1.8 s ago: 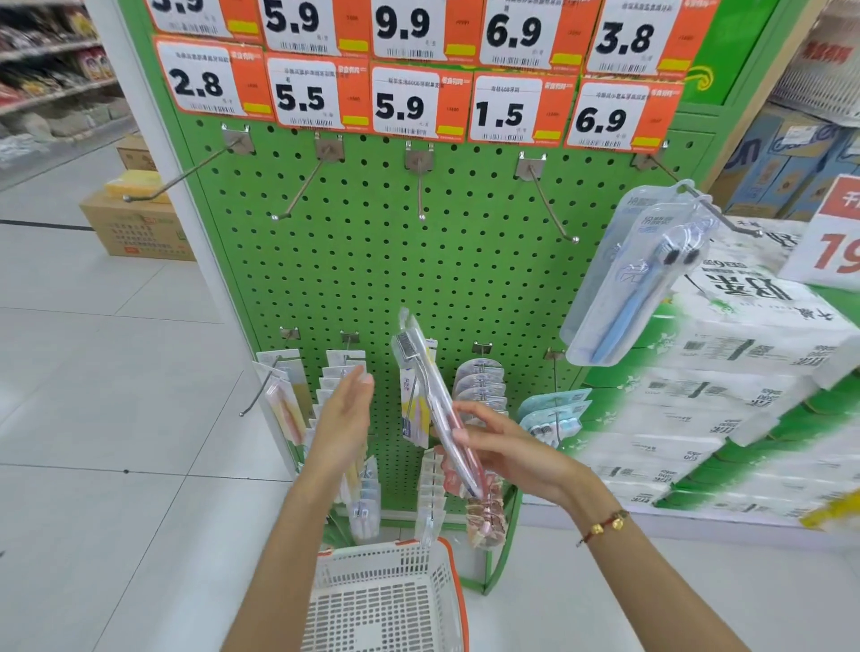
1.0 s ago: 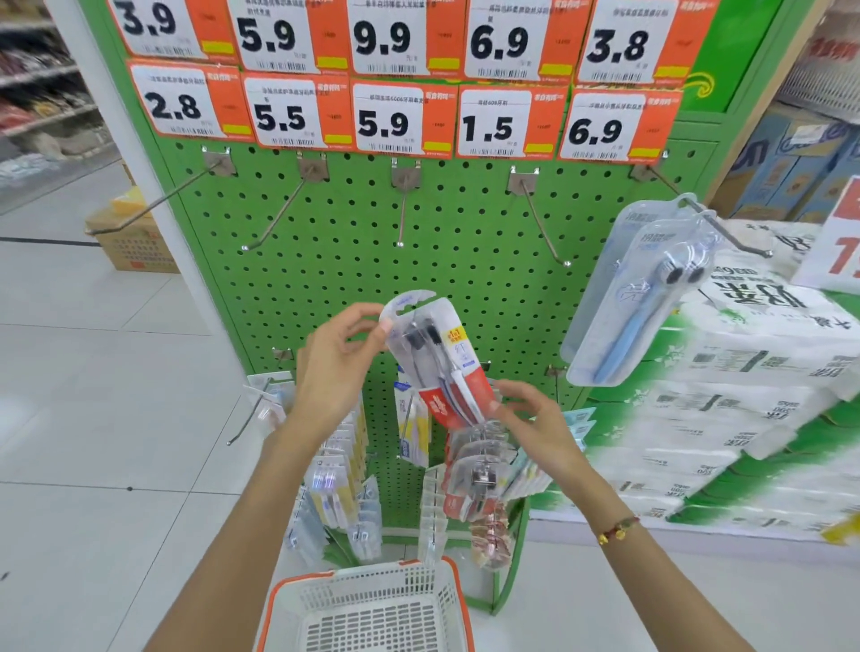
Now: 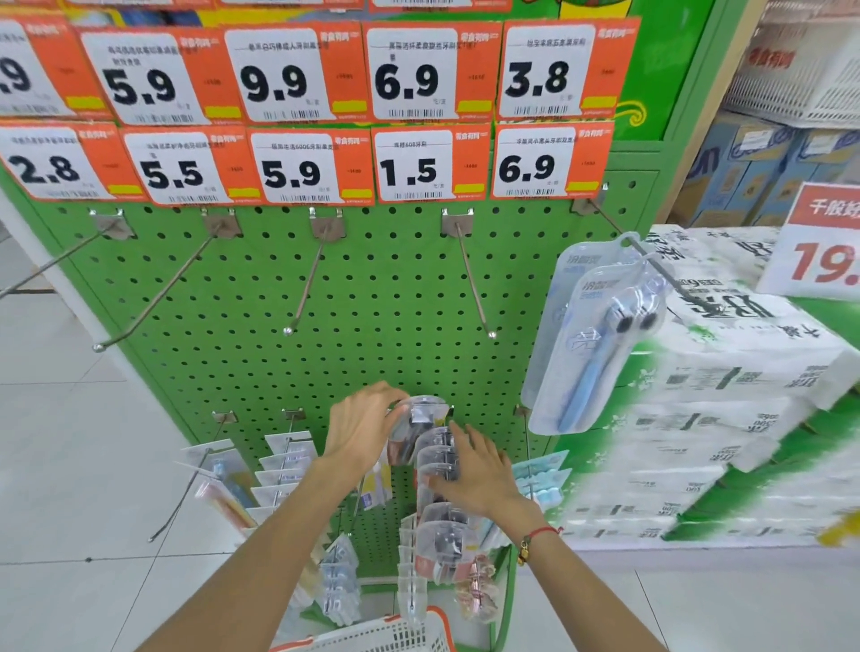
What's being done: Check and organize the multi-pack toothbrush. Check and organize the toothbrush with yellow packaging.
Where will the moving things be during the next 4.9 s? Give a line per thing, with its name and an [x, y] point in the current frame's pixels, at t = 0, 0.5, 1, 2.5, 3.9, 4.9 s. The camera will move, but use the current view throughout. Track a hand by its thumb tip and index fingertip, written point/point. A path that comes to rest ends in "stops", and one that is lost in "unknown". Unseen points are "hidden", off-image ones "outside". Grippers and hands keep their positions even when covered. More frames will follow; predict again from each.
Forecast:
red Colgate twin toothbrush pack: [418, 425] [415, 431] [436, 435] [406, 451] hidden hidden
yellow FROG pack with purple toothbrush: [375, 481] [375, 481] [375, 481] [344, 544] outside outside
left hand: [406, 398]/[407, 392] [384, 405]/[390, 416] [420, 416]/[419, 426] [329, 515]/[333, 521] outside outside
right hand: [425, 471]/[451, 416] [425, 473]/[450, 419] [428, 474]/[448, 424] [369, 532]/[363, 546] outside outside

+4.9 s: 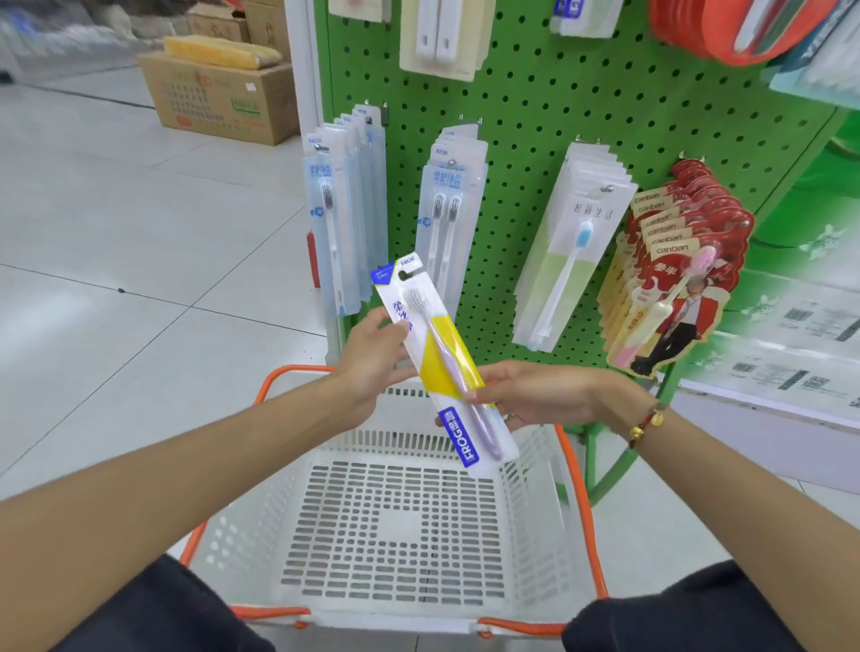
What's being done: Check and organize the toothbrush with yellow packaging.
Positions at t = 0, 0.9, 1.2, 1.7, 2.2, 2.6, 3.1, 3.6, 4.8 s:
yellow FROG pack with purple toothbrush: [445, 363] [428, 402] [438, 391] [432, 495] [394, 484] [408, 503] stops
yellow FROG pack with green toothbrush: [578, 13] [578, 13] [578, 13] [578, 13] [578, 13] [578, 13] [578, 13] outside outside
left hand: [406, 326]/[419, 318] [427, 356]/[451, 356] [430, 345]/[455, 349] [414, 471]/[423, 470] [371, 502]/[369, 507] [422, 407]/[425, 409] [535, 58]/[564, 50] outside outside
right hand: [461, 398]/[435, 395] [447, 357]/[448, 277] [468, 369]/[431, 313] [439, 475]/[433, 447] [417, 496]/[416, 479] [460, 427]/[444, 426] [603, 110]/[568, 92] outside outside

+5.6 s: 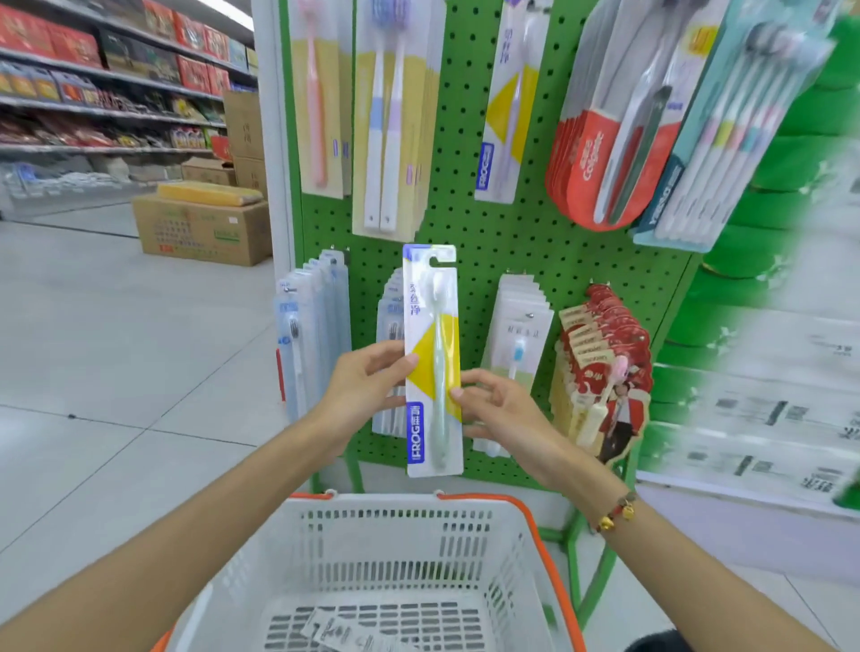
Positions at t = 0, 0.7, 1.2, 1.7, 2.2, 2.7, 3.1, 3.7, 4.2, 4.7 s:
yellow FROG pack with green toothbrush: [433, 360] [472, 421] [468, 413] [424, 359] [429, 361] [416, 342] [462, 416] [462, 452] [439, 395] [434, 387]
left hand: [418, 353]/[428, 347] [453, 426]/[466, 414] [448, 416]/[460, 406] [406, 367]/[413, 349] [410, 367]/[412, 350] [396, 336]/[426, 331] [440, 390]/[468, 391] [450, 429]/[467, 416] [422, 385]/[430, 365] [424, 370]/[420, 354]
right hand: [449, 390]/[439, 388] [512, 345]/[491, 360] [485, 359]/[475, 357] [442, 417]/[441, 398] [432, 425]/[436, 382] [430, 441]/[420, 362] [467, 374]/[491, 339] [488, 369]/[485, 368] [454, 410]/[477, 358] [428, 443]/[443, 370]

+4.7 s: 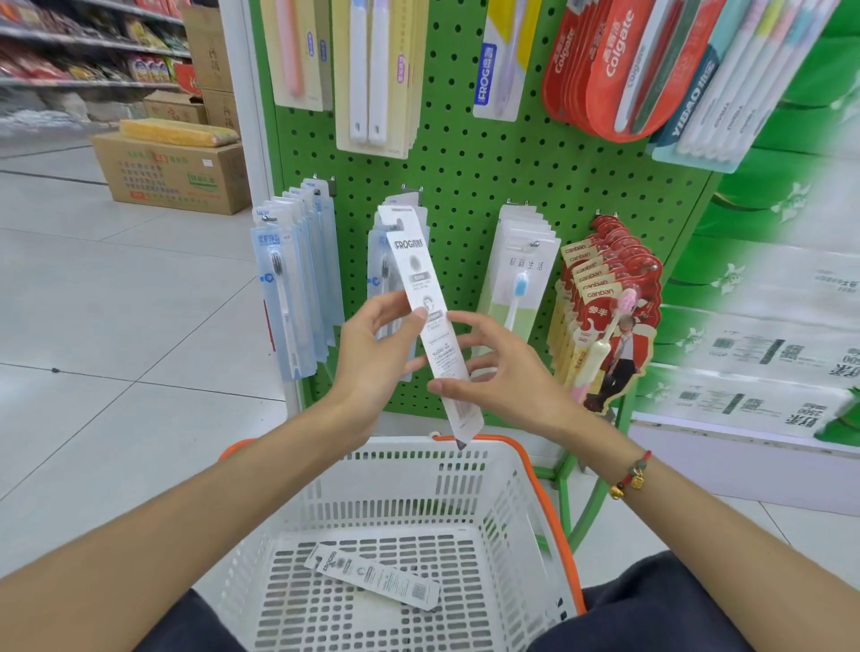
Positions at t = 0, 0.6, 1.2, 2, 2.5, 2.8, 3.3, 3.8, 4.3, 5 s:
yellow FROG pack with green toothbrush: [433, 323] [490, 169] [506, 21] [530, 2] [519, 11] stops
yellow FROG pack with purple toothbrush: [507, 40] [507, 40] [507, 40] [507, 40] [507, 40] [491, 36] [552, 24] [524, 25] [468, 35] [471, 253]
left hand: [422, 306]/[417, 288] [469, 107]/[453, 101] outside outside outside outside outside outside outside [461, 40]/[476, 16]
right hand: [428, 382]/[442, 308] [518, 158]/[504, 148] outside outside outside outside outside outside outside [522, 131]/[499, 198]

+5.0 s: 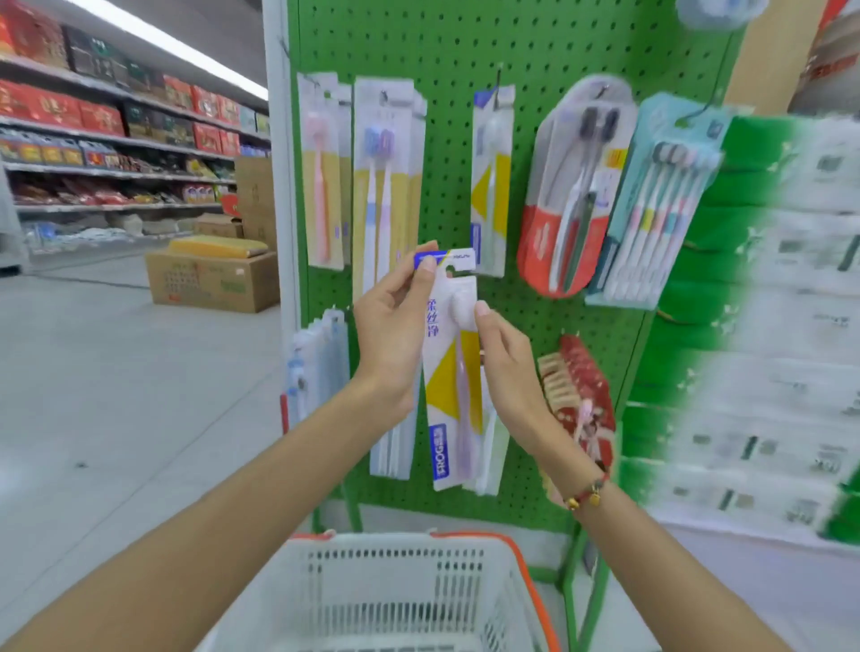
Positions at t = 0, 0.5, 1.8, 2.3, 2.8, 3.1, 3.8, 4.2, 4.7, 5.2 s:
yellow FROG pack with purple toothbrush: [454, 370] [450, 437] [417, 393] [414, 388] [414, 389] [424, 434] [451, 481] [446, 470] [401, 405] [414, 403]
left hand: [429, 262]/[439, 247] [424, 422]/[425, 413] [400, 403]/[396, 395] [398, 403]/[384, 391] [412, 399]/[427, 390] [414, 426]/[435, 424] [441, 467]/[454, 455] [434, 458]/[449, 445] [389, 414]/[398, 400] [411, 412]/[408, 400]
right hand: [475, 303]/[463, 346] [462, 403]/[447, 405] [430, 437]/[424, 421] [430, 428]/[421, 417] [409, 453]/[414, 394] [436, 432]/[439, 414] [464, 405]/[466, 414] [453, 419]/[460, 421] [424, 472]/[429, 455] [413, 481]/[429, 412]

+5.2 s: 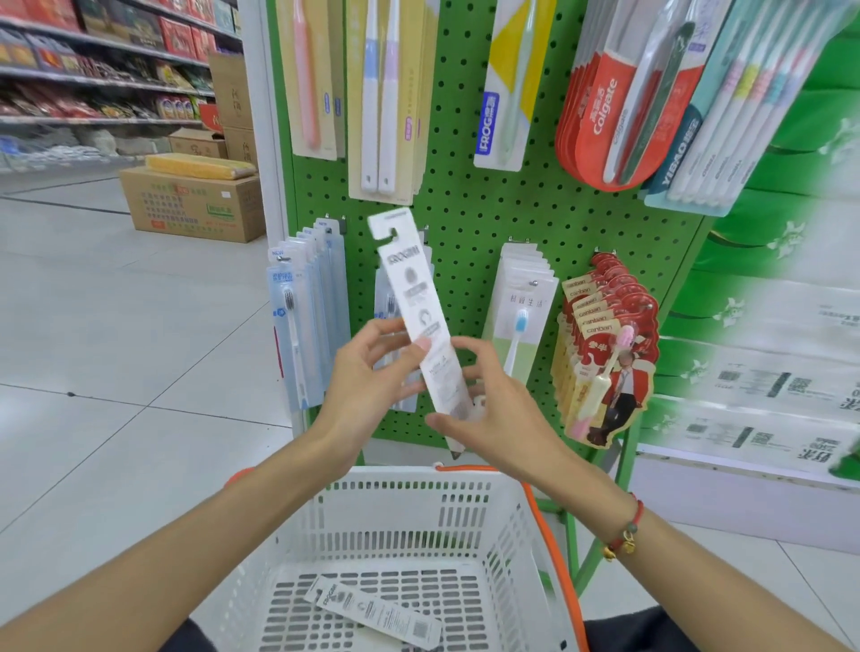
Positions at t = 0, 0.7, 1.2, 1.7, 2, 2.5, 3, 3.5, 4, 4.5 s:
yellow FROG pack with purple toothbrush: [425, 329] [459, 225] [518, 32] outside outside outside outside outside [489, 32] [553, 36]
left hand: [424, 335]/[420, 322] [432, 130]/[436, 130] outside outside outside outside outside outside outside outside
right hand: [425, 416]/[445, 337] [483, 276]/[442, 280] outside outside outside outside outside outside outside outside

